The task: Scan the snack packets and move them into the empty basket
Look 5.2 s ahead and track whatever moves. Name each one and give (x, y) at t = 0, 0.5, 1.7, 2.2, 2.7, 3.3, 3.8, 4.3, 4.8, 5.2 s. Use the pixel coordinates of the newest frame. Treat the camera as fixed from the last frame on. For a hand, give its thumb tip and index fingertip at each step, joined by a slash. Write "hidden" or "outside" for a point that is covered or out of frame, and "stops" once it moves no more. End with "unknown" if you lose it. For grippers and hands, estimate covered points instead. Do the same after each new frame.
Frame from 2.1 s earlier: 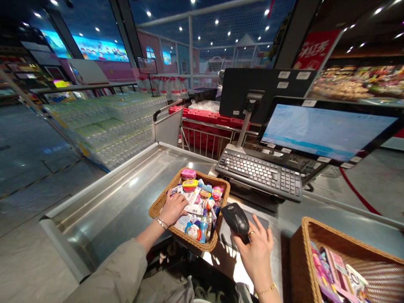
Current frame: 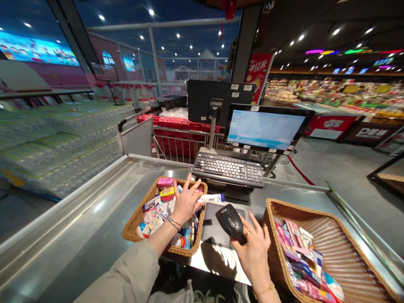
black barcode scanner: (230, 221) (237, 224) (251, 225) (266, 227) (290, 236) (324, 253) (357, 270) (348, 263) (284, 225) (250, 213)
white and purple candy stick: (211, 198) (218, 198) (226, 199) (238, 202) (252, 206) (272, 214) (299, 226) (303, 238) hidden hidden
left hand: (203, 201)/(203, 196) (209, 201)/(209, 196) (216, 200)/(218, 194) (227, 200)/(230, 195) (241, 202)/(244, 197) (260, 206)/(264, 202) (286, 215)/(295, 212) (276, 211)/(289, 202) (225, 201)/(231, 189) (203, 203)/(207, 191)
right hand: (234, 235)/(233, 225) (241, 238)/(241, 230) (255, 239)/(255, 229) (270, 242)/(271, 232) (289, 250)/(294, 240) (317, 266)/(328, 258) (348, 283)/(359, 281) (339, 273)/(348, 273) (280, 237)/(287, 227) (250, 227)/(253, 219)

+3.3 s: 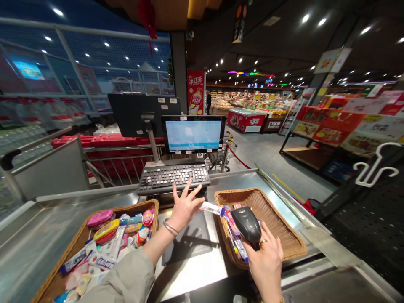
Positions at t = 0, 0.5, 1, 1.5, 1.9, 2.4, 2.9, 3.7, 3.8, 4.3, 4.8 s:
black barcode scanner: (246, 224) (264, 226) (261, 223) (220, 215) (194, 216) (177, 226) (167, 233) (166, 235) (166, 235) stops
white and purple candy stick: (213, 209) (232, 209) (236, 218) hidden hidden hidden hidden hidden hidden hidden hidden
left hand: (203, 205)/(205, 201) (223, 205)/(227, 200) (215, 205)/(221, 193) (172, 214)/(176, 199) (148, 227)/(151, 211) (125, 245)/(128, 228) (111, 257)/(113, 241) (101, 267)/(109, 260) (103, 266)/(108, 260) (100, 262)/(101, 265) (105, 260)/(106, 255)
right hand: (242, 237)/(250, 227) (259, 240)/(268, 233) (255, 235)/(263, 231) (217, 227)/(224, 215) (193, 230)/(198, 221) (177, 239)/(180, 230) (167, 246)/(171, 237) (166, 249)/(170, 241) (167, 249)/(171, 240) (169, 247)/(172, 238) (170, 246)/(172, 237)

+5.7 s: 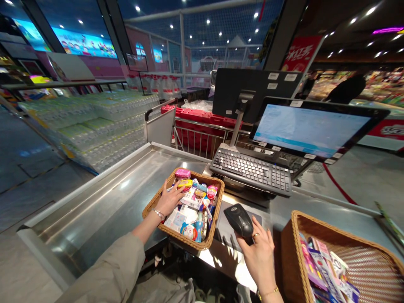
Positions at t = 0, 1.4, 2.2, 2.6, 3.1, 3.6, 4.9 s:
black barcode scanner: (239, 221) (249, 225) (252, 227) (252, 227) (259, 228) (276, 235) (355, 280)
white and purple candy stick: (191, 202) (225, 196) (233, 198) (234, 197) (242, 199) (258, 203) (327, 229)
left hand: (182, 199)/(187, 196) (213, 197)/(215, 192) (219, 197)/(222, 192) (218, 198)/(221, 193) (226, 198)/(227, 194) (238, 201)/(241, 195) (280, 210)/(286, 207)
right hand: (240, 234)/(242, 227) (251, 240)/(251, 233) (255, 243)/(255, 234) (254, 242)/(254, 234) (262, 243)/(263, 233) (276, 252)/(279, 242) (348, 292)/(355, 286)

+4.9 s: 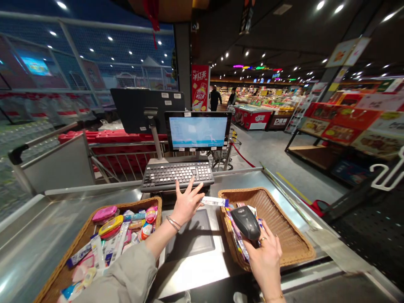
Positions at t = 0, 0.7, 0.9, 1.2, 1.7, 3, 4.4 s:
black barcode scanner: (246, 223) (269, 227) (276, 230) (274, 229) (232, 216) (174, 226) (173, 225)
white and purple candy stick: (215, 202) (232, 206) (245, 217) (245, 217) hidden hidden hidden
left hand: (202, 201)/(205, 196) (217, 202)/(222, 197) (227, 203)/(236, 196) (221, 202)/(230, 191) (189, 215)/(194, 202) (115, 260)/(109, 246) (112, 236)/(113, 229)
right hand: (243, 235)/(248, 226) (265, 237)/(270, 236) (270, 240)/(274, 241) (267, 238)/(273, 237) (229, 228)/(234, 221) (172, 239)/(177, 233) (170, 237)/(177, 230)

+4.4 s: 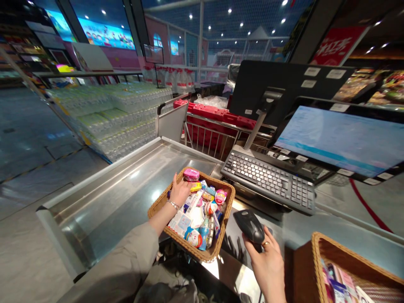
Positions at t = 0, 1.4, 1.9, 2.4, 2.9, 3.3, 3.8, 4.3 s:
black barcode scanner: (249, 226) (257, 233) (257, 233) (258, 233) (263, 236) (272, 242) (282, 249) (287, 256)
yellow oval candy tin: (196, 187) (196, 196) (195, 196) (203, 199) (221, 201) (235, 204) (252, 212) (258, 214)
left hand: (193, 192)/(194, 187) (195, 196)/(196, 191) (190, 197)/(192, 191) (197, 200)/(200, 196) (216, 204)/(217, 199) (231, 208)/(230, 203) (246, 215)/(247, 209) (251, 217)/(252, 211)
right hand: (246, 238)/(249, 233) (254, 247)/(256, 240) (255, 248)/(257, 241) (256, 249)/(258, 240) (263, 253)/(266, 241) (272, 259)/(277, 246) (284, 269)/(286, 257) (289, 276)/(289, 263)

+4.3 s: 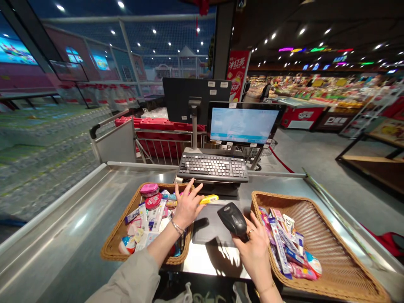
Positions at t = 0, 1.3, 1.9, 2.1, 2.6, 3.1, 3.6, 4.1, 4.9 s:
black barcode scanner: (232, 219) (255, 223) (287, 229) (299, 233) (317, 240) (276, 219) (235, 215) (211, 217) (205, 222)
yellow oval candy tin: (209, 199) (225, 199) (249, 203) (259, 207) (285, 229) (285, 229) (285, 229) hidden hidden
left hand: (205, 204)/(205, 199) (220, 202)/(220, 198) (243, 204)/(245, 199) (251, 205)/(255, 201) (266, 211)/(281, 204) (236, 206)/(239, 193) (200, 212)/(201, 198) (158, 224)/(159, 210) (130, 237)/(136, 223)
right hand: (236, 232)/(235, 223) (255, 237)/(259, 224) (285, 242)/(290, 233) (296, 245)/(300, 237) (309, 250)/(317, 249) (272, 231)/(278, 223) (235, 227)/(236, 221) (211, 230)/(214, 223) (205, 235)/(209, 230)

